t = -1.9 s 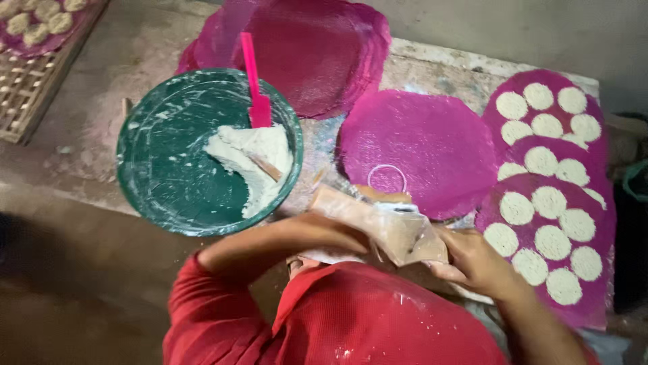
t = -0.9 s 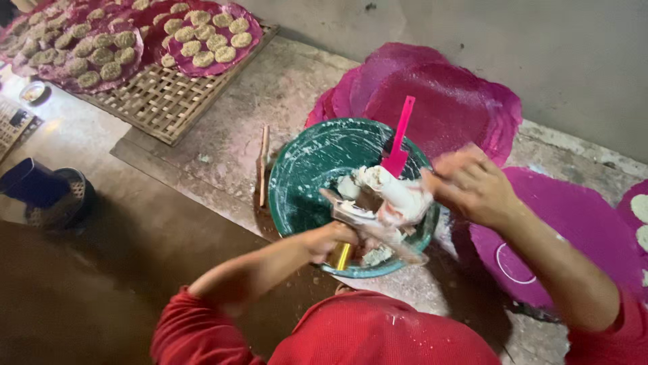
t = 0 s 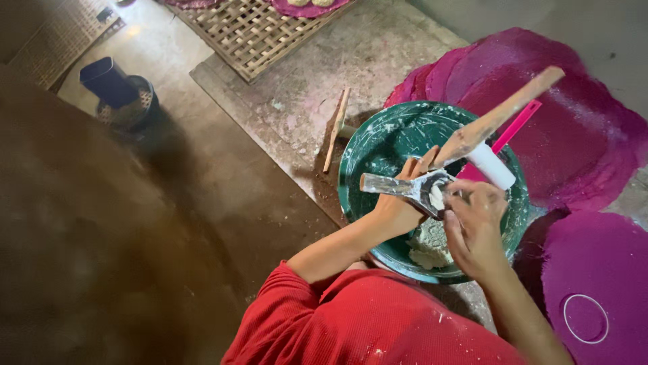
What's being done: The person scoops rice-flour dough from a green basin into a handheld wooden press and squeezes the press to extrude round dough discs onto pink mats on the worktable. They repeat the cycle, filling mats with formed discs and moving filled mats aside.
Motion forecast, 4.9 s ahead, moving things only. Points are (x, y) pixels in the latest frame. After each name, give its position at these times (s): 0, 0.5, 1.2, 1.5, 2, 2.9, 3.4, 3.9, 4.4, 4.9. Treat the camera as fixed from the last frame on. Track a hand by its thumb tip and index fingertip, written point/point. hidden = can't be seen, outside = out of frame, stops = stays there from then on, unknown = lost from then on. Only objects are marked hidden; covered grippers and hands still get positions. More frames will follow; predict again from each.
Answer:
wooden dough press with brass barrel: (443, 185) (376, 184) (364, 190) (367, 190) (369, 189) (437, 213) (434, 195) (430, 177) (427, 179) (427, 156)
flat wooden dough scoop: hidden hidden hidden hidden (429, 256) (460, 243) (472, 227) (488, 218) (485, 213) (461, 219)
left hand: (440, 204)/(446, 173) (398, 194)/(385, 164) (382, 199)/(367, 169) (387, 199)/(368, 166) (389, 198)/(375, 171) (441, 233)/(440, 206) (437, 213)/(451, 187) (437, 196)/(430, 165) (432, 193)/(437, 174) (428, 168)/(430, 138)
right hand: (453, 211)/(443, 193) (461, 220)/(466, 212) (474, 219)/(483, 202) (430, 222)/(427, 215) (452, 273)/(441, 263) (498, 264)/(492, 255) (528, 257)/(521, 247) (538, 248)/(524, 232) (512, 231)/(510, 222) (476, 236)/(472, 212)

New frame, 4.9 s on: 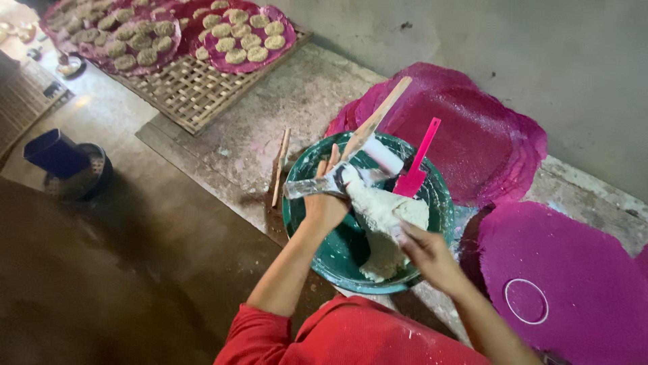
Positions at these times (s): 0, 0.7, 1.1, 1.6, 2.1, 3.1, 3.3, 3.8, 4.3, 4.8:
wooden dough press with brass barrel: (349, 174) (405, 223) (511, 345) outside (625, 349) (587, 308) (572, 308) (583, 307) (586, 310) outside
flat wooden dough scoop: (390, 225) (424, 249) stops
thin white ring mold: (525, 301) (525, 301) (525, 301) (525, 301) (525, 301) (525, 301) (525, 301) (525, 301) (525, 301) (540, 320)
left hand: (353, 185)/(348, 159) (388, 256)/(407, 235) (478, 354)/(484, 321) outside (542, 241)/(564, 261) (530, 226)/(536, 237) (518, 228)/(524, 238) (530, 229)/(538, 239) (527, 264)/(527, 270) (534, 328)/(557, 298)
right hand: (404, 237)/(398, 217) (468, 242)/(488, 182) outside outside outside (616, 335)/(608, 356) (602, 336)/outside (619, 336)/outside (629, 349)/(611, 362) outside

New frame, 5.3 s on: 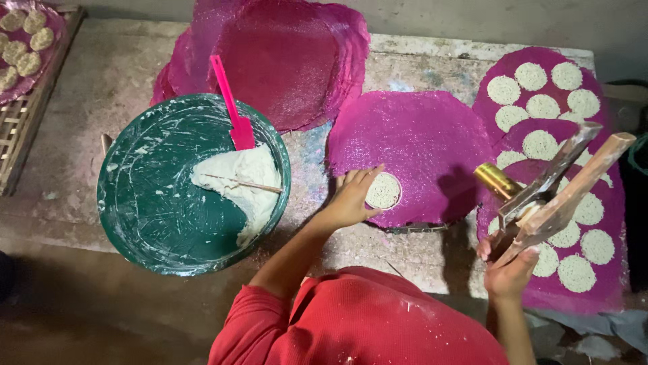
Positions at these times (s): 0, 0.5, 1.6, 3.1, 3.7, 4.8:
wooden dough press with brass barrel: (542, 206) (533, 213) (544, 219) (251, 306) (157, 210) (116, 202)
flat wooden dough scoop: (250, 185) (250, 185) (250, 185) (250, 185) hidden (237, 228)
thin white ring mold: (382, 191) (383, 194) (383, 192) (364, 139) stops
left hand: (382, 215)/(381, 166) (386, 218)/(397, 196) (378, 205)/(394, 196) (233, 324)/(258, 266) (120, 242)/(158, 224) (137, 202)/(117, 188)
right hand: (541, 250)/(502, 240) (538, 254)/(501, 238) (543, 262)/(506, 243) (287, 311)/(305, 288) (214, 153)/(197, 147) (247, 224)/(257, 223)

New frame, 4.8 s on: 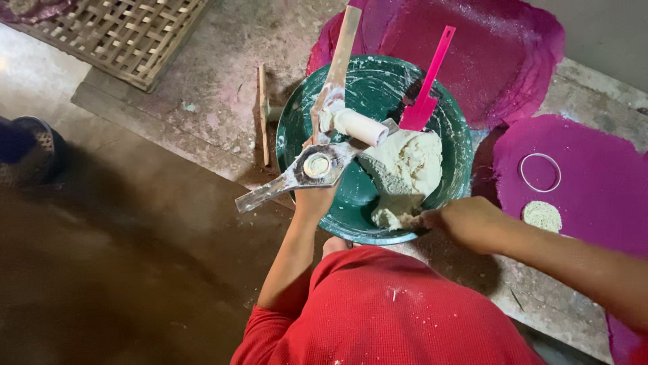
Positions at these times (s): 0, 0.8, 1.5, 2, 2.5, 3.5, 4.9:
wooden dough press with brass barrel: (324, 157) (373, 177) (364, 150) (351, 109) (330, 88) (633, 299) outside
flat wooden dough scoop: (407, 220) (391, 192) (385, 169) (388, 160) (408, 162) (413, 181) (413, 181)
thin white ring mold: (540, 172) (540, 172) (540, 172) (540, 172) (540, 172) (540, 172) (534, 211)
round pink mesh mat: (577, 188) (577, 188) (577, 188) (577, 188) (577, 188) (577, 188) (586, 203)
left hand: (344, 164)/(331, 144) (383, 206)/(385, 174) (364, 175)/(365, 151) (363, 127)/(356, 88) (344, 112)/(337, 92) (599, 327)/(636, 292) (539, 243)/(545, 229)
right hand: (434, 223)/(431, 223) (433, 206)/(412, 189) (434, 181)/(422, 167) (414, 182)/(405, 160) (420, 183)/(410, 160) outside outside/(630, 304)

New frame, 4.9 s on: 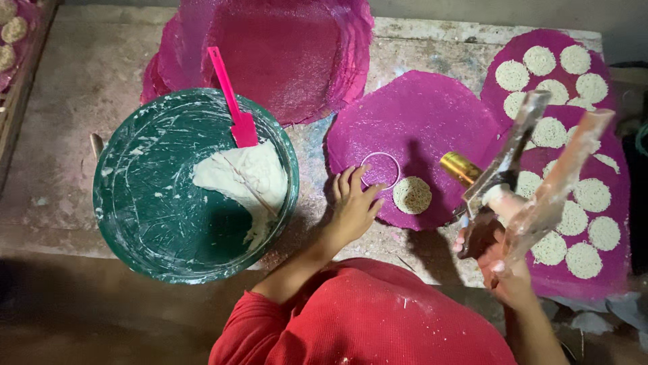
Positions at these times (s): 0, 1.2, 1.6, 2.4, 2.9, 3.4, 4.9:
wooden dough press with brass barrel: (511, 201) (399, 150) (381, 139) (401, 127) (430, 118) (485, 148) (533, 196)
left hand: (382, 202)/(384, 187) (326, 105)/(333, 110) (310, 90)/(318, 96) (329, 80)/(339, 82) (368, 151)/(364, 124) (387, 192)/(366, 134) (367, 191)/(367, 185)
right hand: (498, 249)/(481, 225) (424, 153)/(444, 187) (408, 149)/(417, 174) (431, 137)/(439, 160) (454, 142)/(444, 153) (507, 180)/(466, 172) (551, 241)/(507, 220)

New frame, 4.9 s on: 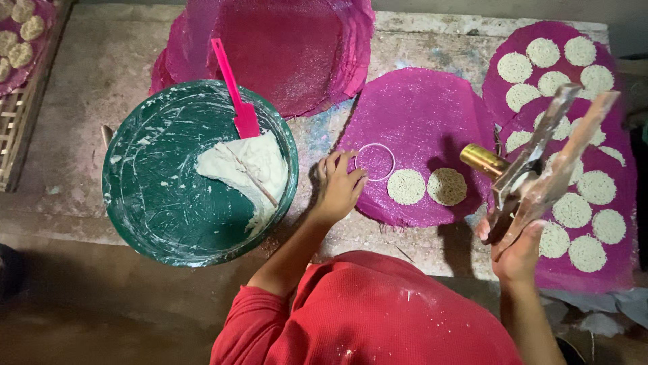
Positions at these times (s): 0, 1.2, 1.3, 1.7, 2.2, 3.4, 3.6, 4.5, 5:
wooden dough press with brass barrel: (532, 182) (384, 141) (379, 136) (383, 150) (418, 114) (309, 213) (315, 213) (323, 195) (317, 248)
round pink mesh mat: (417, 145) (415, 145) (415, 145) (415, 145) (415, 145) (411, 146) (410, 148) (411, 133) (411, 133)
left hand: (366, 179)/(365, 174) (316, 107)/(324, 119) (313, 101)/(320, 114) (318, 111)/(324, 124) (362, 144)/(354, 120) (332, 215)/(338, 195) (336, 215)/(342, 194) (338, 203)/(346, 182) (292, 251)/(327, 229)
right hand: (548, 227)/(505, 207) (409, 141)/(427, 154) (404, 138)/(418, 150) (410, 145)/(431, 169) (447, 134)/(451, 133) (476, 117)/(483, 114) (480, 118)/(481, 120) (489, 108)/(507, 88) (354, 251)/(342, 206)

